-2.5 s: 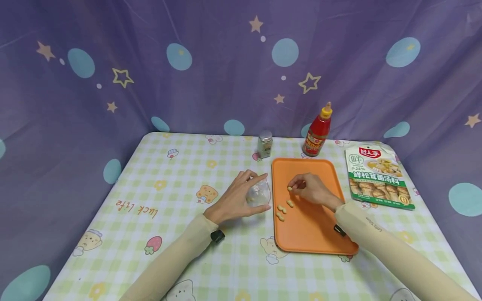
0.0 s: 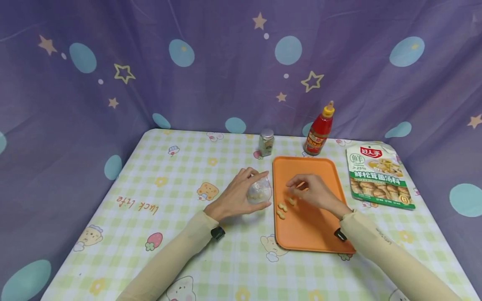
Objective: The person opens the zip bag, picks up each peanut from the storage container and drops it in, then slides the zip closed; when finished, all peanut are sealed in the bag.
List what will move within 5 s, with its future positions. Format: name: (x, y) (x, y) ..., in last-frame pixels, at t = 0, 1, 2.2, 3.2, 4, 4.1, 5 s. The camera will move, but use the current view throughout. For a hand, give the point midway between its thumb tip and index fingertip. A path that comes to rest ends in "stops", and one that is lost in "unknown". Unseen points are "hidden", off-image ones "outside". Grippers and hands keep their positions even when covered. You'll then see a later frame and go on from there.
peanut in shell: (291, 201) (288, 201) (278, 193) hidden hidden hidden hidden
right hand: (283, 189) (282, 202) (272, 194) (258, 190) (273, 190) (275, 191) (276, 206)

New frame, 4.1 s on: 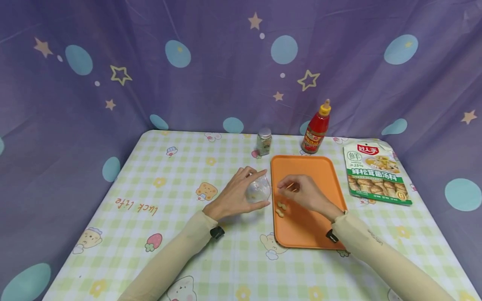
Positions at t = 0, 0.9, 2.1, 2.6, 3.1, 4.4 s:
peanut in shell: (282, 206) (280, 204) (277, 190) (267, 188) hidden hidden
right hand: (273, 190) (275, 205) (272, 192) (260, 190) (258, 191) (273, 207)

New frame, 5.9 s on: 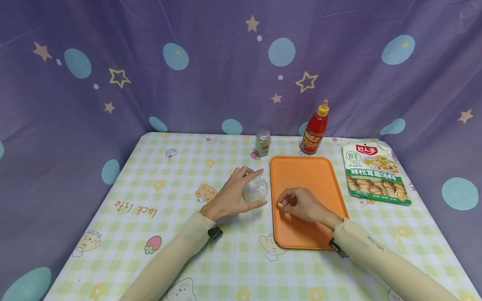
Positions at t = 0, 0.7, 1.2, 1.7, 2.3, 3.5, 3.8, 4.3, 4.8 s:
clear plastic zip bag: (255, 189) (256, 191) (254, 193) (256, 192) (255, 192) (256, 195) (255, 199) (250, 196) (248, 196)
peanut in shell: (279, 205) (272, 189) hidden hidden hidden hidden hidden hidden hidden
left hand: (260, 186) (261, 188) (260, 187) (260, 188) (261, 189) (244, 189) (238, 198) (242, 176) (243, 171)
right hand: (275, 208) (266, 191) (255, 193) (263, 186) (257, 184) (267, 182) (265, 181) (254, 177) (248, 174)

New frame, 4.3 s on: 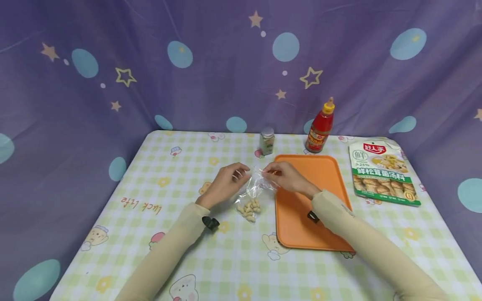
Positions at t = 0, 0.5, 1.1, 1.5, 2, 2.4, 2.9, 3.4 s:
left hand: (245, 174) (246, 170) (246, 170) (243, 170) (237, 168) stops

